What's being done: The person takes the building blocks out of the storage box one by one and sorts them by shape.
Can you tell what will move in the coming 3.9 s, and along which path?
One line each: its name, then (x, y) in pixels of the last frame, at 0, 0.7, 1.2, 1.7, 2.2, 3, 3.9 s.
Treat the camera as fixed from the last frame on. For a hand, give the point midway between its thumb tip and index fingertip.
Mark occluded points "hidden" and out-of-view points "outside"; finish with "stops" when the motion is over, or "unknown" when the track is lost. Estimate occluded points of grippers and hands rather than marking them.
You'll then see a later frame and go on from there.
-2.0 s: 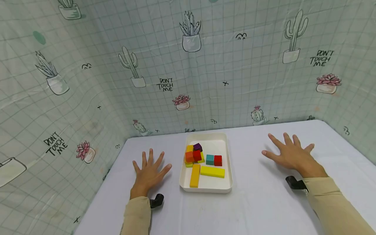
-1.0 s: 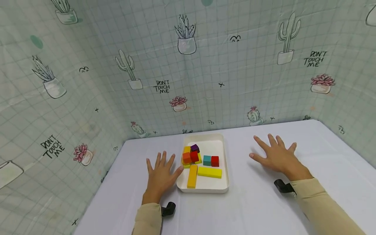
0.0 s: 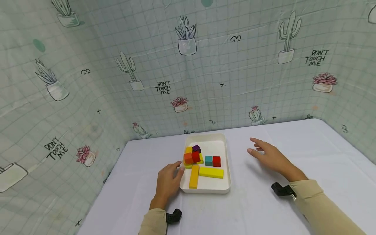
right hand: (249, 144) (241, 149) (228, 141) (217, 144) (213, 152) (214, 157) (214, 153)

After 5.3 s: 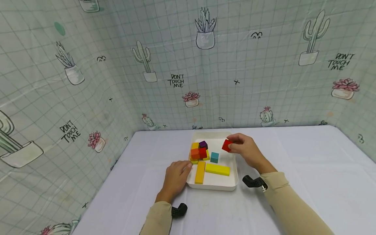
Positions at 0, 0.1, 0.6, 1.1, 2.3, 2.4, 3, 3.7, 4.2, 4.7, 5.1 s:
red cube block: (227, 146) (228, 145) (231, 140) (235, 135) (242, 145) stops
right hand: (229, 141) (230, 140) (233, 135) (237, 130) (244, 141) (243, 142) (243, 143) (247, 140) (237, 138) (226, 140) (219, 144)

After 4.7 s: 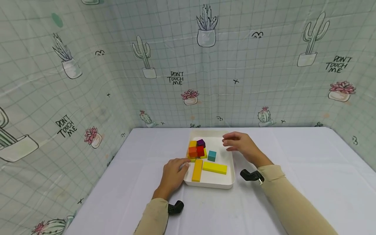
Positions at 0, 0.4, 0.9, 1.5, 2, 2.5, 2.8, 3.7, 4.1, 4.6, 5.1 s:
teal cube block: (211, 156) (211, 156) (211, 156) (211, 156) (212, 156) (212, 154) (213, 149) (220, 145) (222, 144) (225, 144) (233, 141)
right hand: (224, 139) (217, 143) (216, 148) (212, 151) (213, 156) (213, 154) (214, 149) (221, 143) (224, 142) (227, 141) (235, 138)

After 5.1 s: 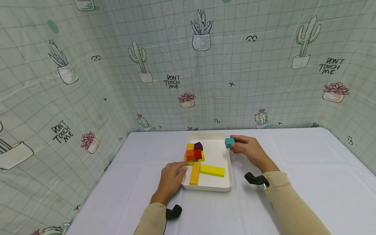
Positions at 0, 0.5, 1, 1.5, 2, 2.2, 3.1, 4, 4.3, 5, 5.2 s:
teal cube block: (230, 143) (236, 142) (243, 141) (246, 144) (246, 146) stops
right hand: (232, 140) (238, 139) (245, 138) (248, 140) (248, 142) (247, 143) (247, 144) (250, 140) (245, 138) (217, 140) (211, 142)

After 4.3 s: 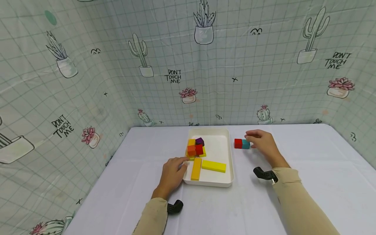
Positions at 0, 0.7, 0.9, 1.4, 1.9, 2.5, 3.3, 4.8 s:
orange cube block: (192, 150) (192, 150) (192, 150) (192, 150) (192, 150) (189, 151) (190, 149) (206, 144)
right hand: (247, 134) (219, 136) (212, 138) (200, 144) (195, 146) (192, 148) (192, 144) (208, 141)

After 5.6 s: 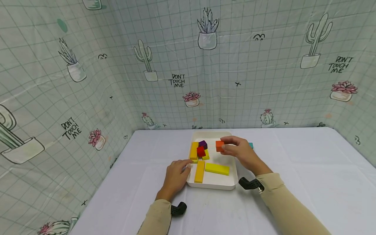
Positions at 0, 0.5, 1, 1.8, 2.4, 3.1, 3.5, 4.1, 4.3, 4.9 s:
orange cube block: (220, 146) (228, 145) (238, 143) (255, 139) (261, 144) (259, 146) stops
right hand: (222, 143) (230, 141) (241, 139) (258, 136) (264, 140) (261, 142) (259, 143) (260, 144) (259, 143) (264, 140)

